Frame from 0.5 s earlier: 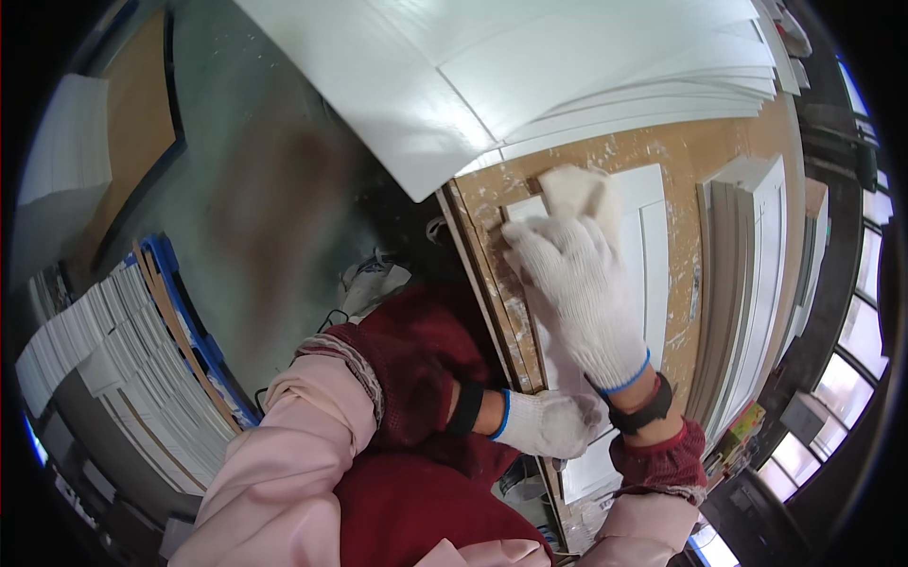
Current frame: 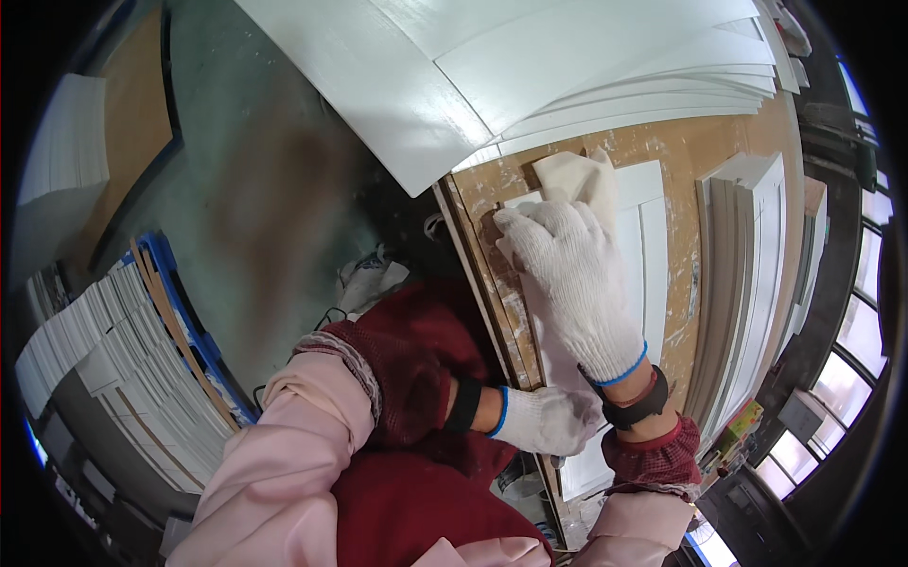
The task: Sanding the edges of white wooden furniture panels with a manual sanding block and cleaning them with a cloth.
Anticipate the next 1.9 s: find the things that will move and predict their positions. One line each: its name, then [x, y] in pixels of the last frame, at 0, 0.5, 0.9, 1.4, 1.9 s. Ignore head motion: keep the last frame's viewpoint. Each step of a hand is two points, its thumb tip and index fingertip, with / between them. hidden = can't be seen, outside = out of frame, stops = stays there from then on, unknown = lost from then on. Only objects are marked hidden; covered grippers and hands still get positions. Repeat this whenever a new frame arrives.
cream cloth: [579, 180] [576, 167] [643, 231] [635, 199] [669, 205]
right hand: [512, 249]/[500, 221] [507, 219]/[503, 205] [650, 202]/[652, 186] [580, 228]/[581, 209] [623, 203]/[623, 193]

